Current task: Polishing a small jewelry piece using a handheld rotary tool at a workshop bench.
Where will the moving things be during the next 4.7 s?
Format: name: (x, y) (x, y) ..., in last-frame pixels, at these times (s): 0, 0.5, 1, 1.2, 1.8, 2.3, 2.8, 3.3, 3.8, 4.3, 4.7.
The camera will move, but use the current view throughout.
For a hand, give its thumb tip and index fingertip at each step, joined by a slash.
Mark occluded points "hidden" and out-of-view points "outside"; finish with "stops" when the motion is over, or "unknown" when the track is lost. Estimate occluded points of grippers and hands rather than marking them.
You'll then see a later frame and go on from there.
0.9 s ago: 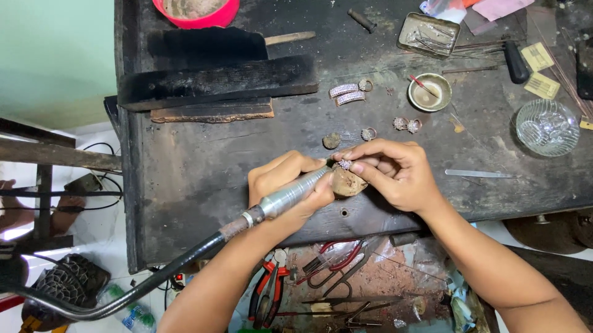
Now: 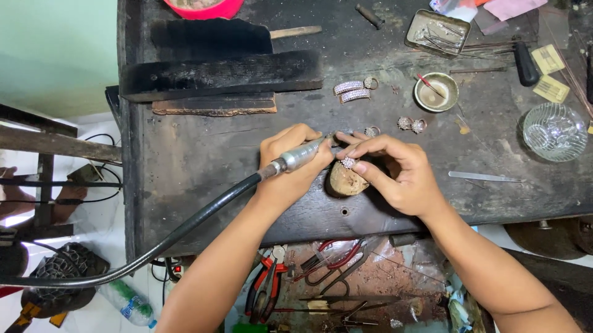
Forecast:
silver rotary tool with black flexible shaft: (298, 155) (278, 183) (298, 212) (300, 212) (303, 220) (309, 226) (312, 227) (312, 225) (317, 220) (318, 203) (320, 223)
left hand: (326, 140)/(317, 145) (319, 151)/(311, 162) (335, 184)/(328, 184) (338, 183)/(330, 181) (340, 185)/(334, 185) (344, 194)/(338, 184) (341, 192)/(339, 184) (344, 191)/(340, 182) (348, 183)/(345, 182) (356, 173)/(348, 176) (355, 184)/(348, 182)

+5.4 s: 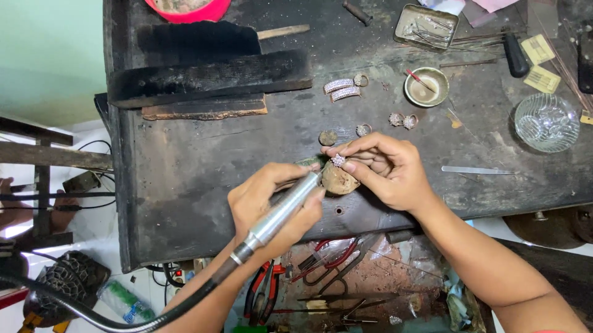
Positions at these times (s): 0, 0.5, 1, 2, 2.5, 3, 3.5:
silver rotary tool with black flexible shaft: (281, 212) (307, 230) (307, 230) (318, 217) (320, 219) (287, 221) (286, 215)
left hand: (322, 189)/(311, 169) (333, 199)/(325, 191) (333, 197)/(327, 190) (346, 189)/(332, 190) (349, 196)/(330, 190) (326, 198)/(311, 195) (325, 190)/(309, 189)

